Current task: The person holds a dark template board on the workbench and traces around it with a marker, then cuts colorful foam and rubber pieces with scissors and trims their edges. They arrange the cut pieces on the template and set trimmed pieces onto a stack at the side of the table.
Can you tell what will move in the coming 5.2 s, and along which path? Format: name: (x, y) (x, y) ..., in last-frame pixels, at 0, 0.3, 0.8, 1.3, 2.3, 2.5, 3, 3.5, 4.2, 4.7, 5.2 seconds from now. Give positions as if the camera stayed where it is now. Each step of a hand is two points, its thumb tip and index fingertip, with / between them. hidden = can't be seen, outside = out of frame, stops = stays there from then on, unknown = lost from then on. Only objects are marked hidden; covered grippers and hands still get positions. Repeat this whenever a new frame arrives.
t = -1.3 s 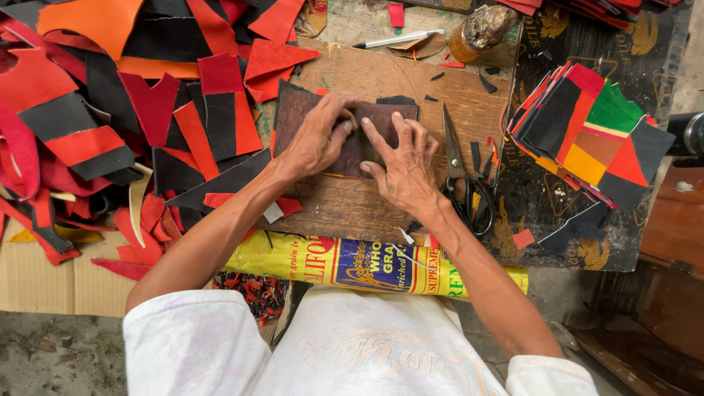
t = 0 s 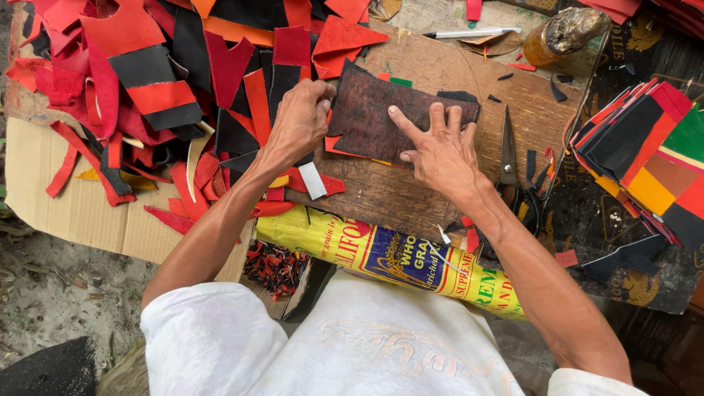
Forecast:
dark brown template board: (400, 119) (403, 119) (408, 126) (426, 114) (478, 267) (449, 252) (467, 85) outside hidden hidden hidden
crimson triangular scrap: (171, 220) (171, 220) (171, 220) (171, 220) (171, 220) (171, 220) (171, 220) (171, 220) (171, 220) (171, 220) (158, 228)
left hand: (325, 104)/(331, 95) (337, 110)/(333, 102) (361, 118)/(343, 98) (403, 97)/(408, 92) (395, 260)/(421, 247) (395, 267)/(398, 239) (405, 145)/(393, 108) outside (238, 153)/(231, 149) (241, 186)/(233, 178) (202, 224)/(180, 217)
right hand: (405, 157)/(392, 112) (406, 157)/(394, 112) (408, 164)/(404, 114) (479, 132)/(496, 94) (531, 287)/(538, 257) (510, 271)/(516, 238) (524, 231)/(520, 211) (497, 216)/(500, 200) outside (370, 280)/(361, 279) (334, 207)/(310, 195)

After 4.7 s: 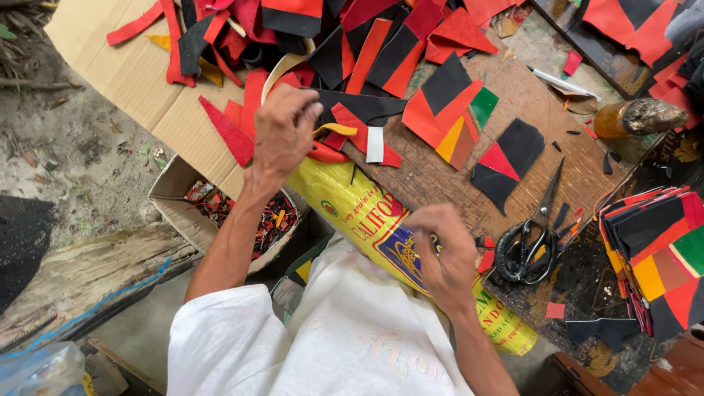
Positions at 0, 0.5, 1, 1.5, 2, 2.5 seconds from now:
crimson triangular scrap: (230, 134) (213, 111) (230, 122) (204, 126) (449, 200) (495, 142)
left hand: (317, 106)/(314, 95) (258, 126)/(243, 109) (248, 129)/(207, 114) (218, 147)/(198, 135) (450, 191)/(462, 172) (504, 107)/(512, 104)
right hand: (413, 232)/(406, 227) (382, 167)/(370, 145) (381, 163)/(369, 140) (375, 182)/(365, 154) (469, 204)/(469, 187) (507, 200)/(507, 191)

